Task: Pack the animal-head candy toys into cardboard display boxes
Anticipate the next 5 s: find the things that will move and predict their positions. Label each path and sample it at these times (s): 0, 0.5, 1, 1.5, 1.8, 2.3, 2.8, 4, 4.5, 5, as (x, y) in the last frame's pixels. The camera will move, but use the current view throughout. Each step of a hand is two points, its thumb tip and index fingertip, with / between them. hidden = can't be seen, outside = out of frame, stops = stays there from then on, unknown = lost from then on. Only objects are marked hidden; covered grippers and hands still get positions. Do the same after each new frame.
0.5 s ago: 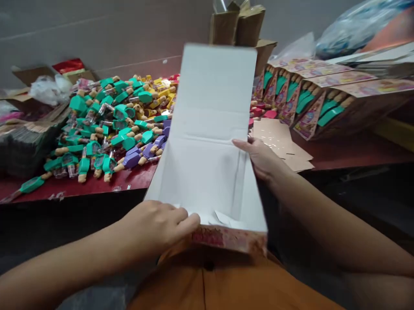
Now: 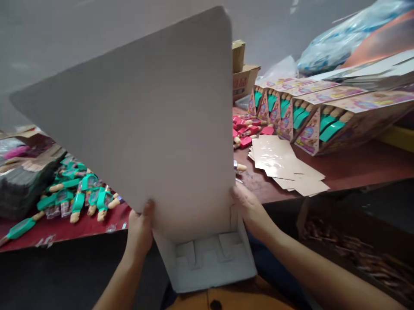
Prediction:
cardboard display box: (178, 164) (172, 133) (181, 128) (183, 124) (183, 124) (183, 124) (183, 124) (197, 154) (188, 148) (188, 148)
brown cardboard insert: (275, 158) (275, 158) (278, 153) (236, 165) (267, 181) (241, 214) (220, 165) (211, 205) (215, 208) (216, 205)
right hand: (229, 186)/(220, 194) (221, 147)/(217, 148) (266, 165)/(265, 162) (268, 240)/(257, 226) (290, 193)/(305, 171) (238, 215)/(236, 198) (260, 174)/(280, 159) (230, 206)/(225, 201) (220, 195)/(209, 195) (215, 192)/(211, 196)

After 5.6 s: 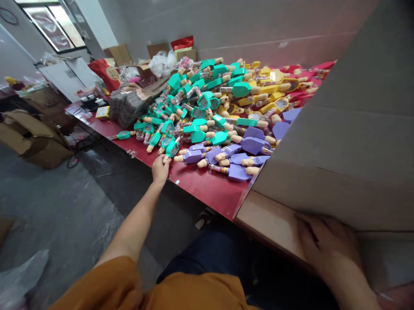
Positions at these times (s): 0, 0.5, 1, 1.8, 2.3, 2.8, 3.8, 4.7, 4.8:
brown cardboard insert: (275, 222) (282, 226) (302, 242) stops
green animal-head candy toy: (171, 149) (157, 152) (412, 258) (295, 199) (290, 192) (281, 187) stops
green animal-head candy toy: (191, 129) (191, 129) (191, 129) (191, 129) (191, 129) (191, 129) (192, 124) (325, 229) (290, 215)
left hand: (166, 158)/(162, 154) (128, 156)/(126, 149) (286, 242)/(285, 225) (292, 251)/(297, 246) (292, 255)/(300, 247) (291, 254)/(302, 247) (192, 124)/(186, 122) (255, 245)/(259, 243) (251, 245)/(255, 245)
right hand: (299, 221)/(294, 216) (309, 229)/(307, 223) (356, 242)/(403, 234) (280, 199)/(289, 201) (276, 195)/(285, 191) (294, 192)/(305, 169) outside (363, 257)/(398, 241) (305, 232)/(324, 214)

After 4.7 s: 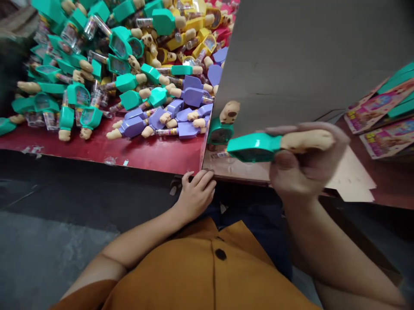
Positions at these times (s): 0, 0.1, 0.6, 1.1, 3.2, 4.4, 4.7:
cardboard display box: (291, 77) (291, 77) (273, 95) (313, 30) stops
green animal-head candy toy: (254, 146) (230, 146) (218, 140) stops
green animal-head candy toy: (91, 118) (91, 118) (91, 118) (79, 112) hidden (218, 158) (218, 158)
red animal-head candy toy: hidden hidden hidden hidden hidden (379, 231) (353, 206)
left hand: (212, 187)/(215, 183) (210, 188)/(213, 187) (188, 176)/(193, 172) (81, 126)/(71, 119) (261, 136)/(277, 126) (324, 245)/(359, 255) (305, 222)/(284, 196)
right hand: (277, 155)/(295, 132) (241, 156)/(251, 133) unknown

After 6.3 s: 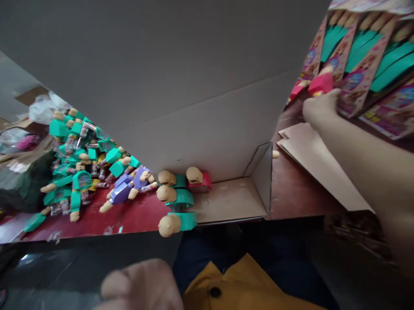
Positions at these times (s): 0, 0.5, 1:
red animal-head candy toy: (321, 84) (226, 242) (234, 212)
right hand: (305, 101)/(309, 95) (256, 289)/(254, 263) (231, 216)/(234, 200)

